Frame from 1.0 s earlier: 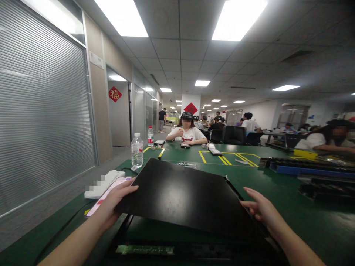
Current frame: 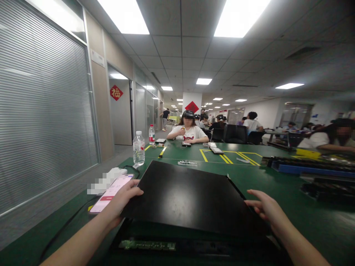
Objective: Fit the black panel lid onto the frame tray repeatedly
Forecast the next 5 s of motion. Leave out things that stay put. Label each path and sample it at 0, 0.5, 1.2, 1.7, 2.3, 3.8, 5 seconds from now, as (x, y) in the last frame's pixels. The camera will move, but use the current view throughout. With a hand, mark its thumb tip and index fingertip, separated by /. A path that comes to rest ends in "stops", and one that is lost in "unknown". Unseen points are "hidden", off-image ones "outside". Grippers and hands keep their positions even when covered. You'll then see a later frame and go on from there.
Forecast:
black flat panel lid: (189, 197) (190, 197) (190, 199) (190, 199) (191, 200) (191, 201) (190, 205)
left hand: (145, 190)/(144, 184) (147, 193)/(146, 186) (148, 195)/(147, 188) (149, 196)/(148, 189) (149, 196)/(150, 187) (147, 197)/(148, 187) (144, 203)/(146, 197)
right hand: (250, 190)/(247, 190) (251, 190)/(249, 192) (246, 194)/(245, 197) (247, 200)/(245, 202) (248, 200)/(245, 202) (248, 201)/(246, 203) (248, 198)/(245, 201)

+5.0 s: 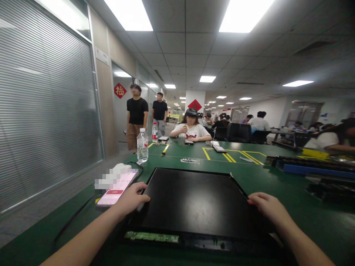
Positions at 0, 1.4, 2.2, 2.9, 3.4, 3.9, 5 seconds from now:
left hand: (149, 197)/(150, 191) (153, 185)/(154, 176) (153, 190)/(154, 181) (152, 199)/(149, 189) (144, 219)/(154, 197) (140, 228)/(155, 200) (142, 226)/(158, 201)
right hand: (252, 196)/(248, 199) (252, 198)/(248, 200) (251, 198)/(248, 200) (251, 198)/(249, 200) (248, 198)/(244, 198) (242, 206)/(235, 201) (241, 204)/(236, 202)

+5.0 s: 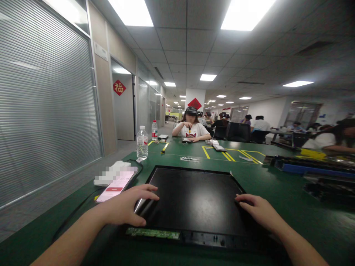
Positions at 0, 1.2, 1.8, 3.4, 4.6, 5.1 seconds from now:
left hand: (142, 223)/(158, 199) (141, 194)/(150, 189) (140, 193)/(147, 184) unknown
right hand: (241, 202)/(235, 200) (254, 206)/(245, 200) (251, 203)/(246, 201) stops

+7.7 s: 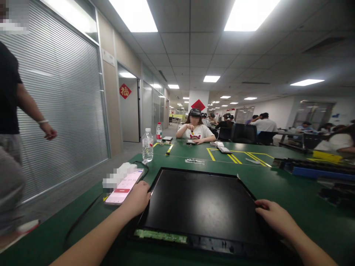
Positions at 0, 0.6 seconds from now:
left hand: (151, 192)/(152, 194) (152, 187)/(154, 179)

